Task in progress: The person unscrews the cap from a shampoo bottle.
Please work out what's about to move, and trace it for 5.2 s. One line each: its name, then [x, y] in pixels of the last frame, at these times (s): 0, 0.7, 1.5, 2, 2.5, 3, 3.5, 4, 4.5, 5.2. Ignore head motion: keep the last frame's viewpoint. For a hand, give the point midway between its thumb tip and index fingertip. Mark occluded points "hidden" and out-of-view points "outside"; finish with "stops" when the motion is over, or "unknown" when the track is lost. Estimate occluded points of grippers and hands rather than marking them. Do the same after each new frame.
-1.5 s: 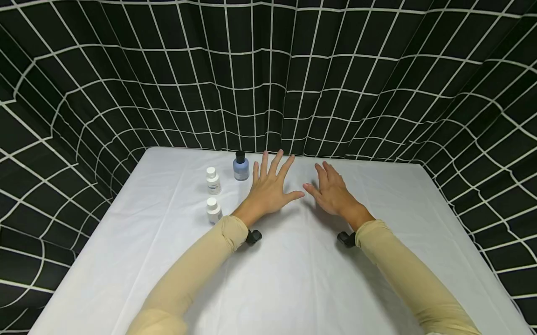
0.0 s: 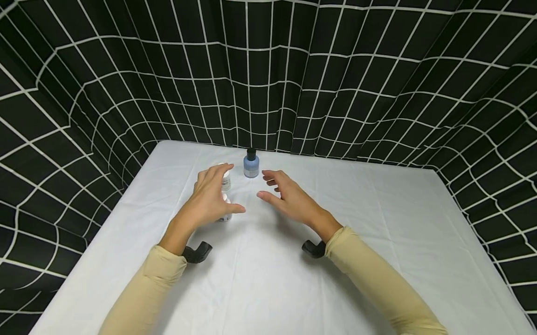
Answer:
small white bottle with blue label: [226, 213] [226, 213] [226, 206] [243, 191] [274, 176] [292, 175] [297, 174] [297, 180] stops
white bottle cap: [222, 199] [222, 199] [225, 197] [243, 183] [275, 168] [294, 165] [300, 166] [303, 167] stops
left hand: [244, 186] [235, 199] [237, 211] [254, 196] [285, 180] [301, 177] [308, 175] [306, 178] stops
right hand: [266, 183] [234, 199] [230, 200] [249, 185] [280, 169] [300, 165] [306, 167] stops

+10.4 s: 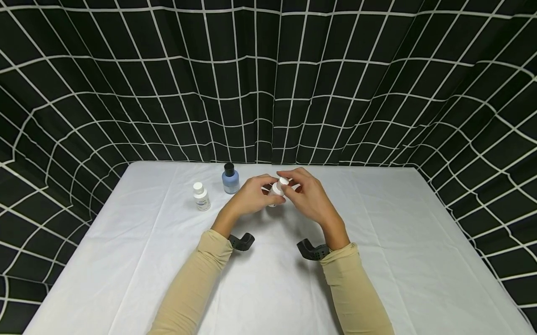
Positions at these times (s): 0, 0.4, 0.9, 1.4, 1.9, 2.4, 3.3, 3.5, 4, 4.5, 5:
small white bottle with blue label: [277, 192] [278, 194] [276, 190] [276, 190] [276, 189] [278, 192] [290, 170] [301, 168] [320, 170] [321, 175] [320, 180]
white bottle cap: [284, 181] [285, 181] [284, 177] [287, 177] [285, 178] [290, 182] [327, 169] [334, 174] [344, 179] [338, 187] [334, 190]
left hand: [290, 194] [292, 194] [290, 188] [291, 189] [289, 188] [292, 193] [303, 171] [313, 168] [330, 169] [331, 174] [330, 178]
right hand: [285, 179] [288, 182] [286, 176] [289, 178] [286, 176] [288, 185] [331, 168] [338, 173] [348, 180] [342, 188] [339, 191]

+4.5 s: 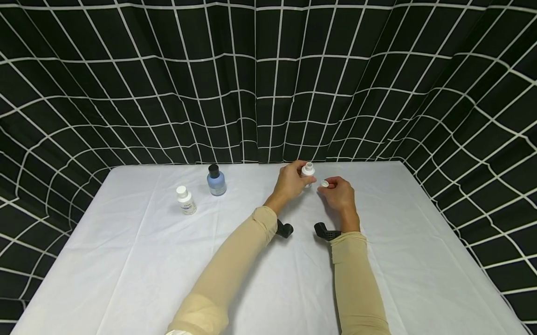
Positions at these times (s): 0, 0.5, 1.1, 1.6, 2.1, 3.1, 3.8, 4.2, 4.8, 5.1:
blue shampoo bottle: [216, 184] [216, 184] [216, 184] [216, 184] [216, 184] [216, 184] [211, 181] [209, 179] [214, 180] [229, 179]
black bottle cap: [213, 169] [213, 169] [213, 169] [213, 169] [213, 169] [213, 169] [213, 169] [212, 168] [218, 169] [234, 167]
left hand: [317, 171] [316, 176] [312, 170] [293, 163] [261, 161] [221, 164] [221, 176] [220, 176] [227, 175] [244, 175]
right hand: [328, 185] [326, 188] [328, 182] [321, 164] [278, 159] [234, 160] [217, 168] [217, 167] [223, 168] [237, 167]

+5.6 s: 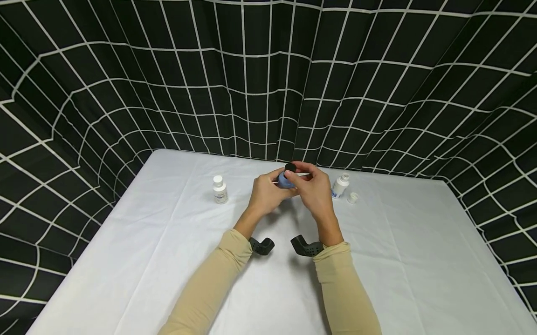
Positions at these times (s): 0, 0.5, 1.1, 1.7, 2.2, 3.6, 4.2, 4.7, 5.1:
blue shampoo bottle: [286, 181] [297, 186] [296, 187] [297, 190] [294, 190] [293, 187] stops
black bottle cap: [290, 167] [301, 172] [300, 172] [299, 176] [299, 176] [297, 174] [295, 173] stops
left hand: [301, 179] [311, 185] [310, 188] [308, 193] [307, 193] [305, 190] stops

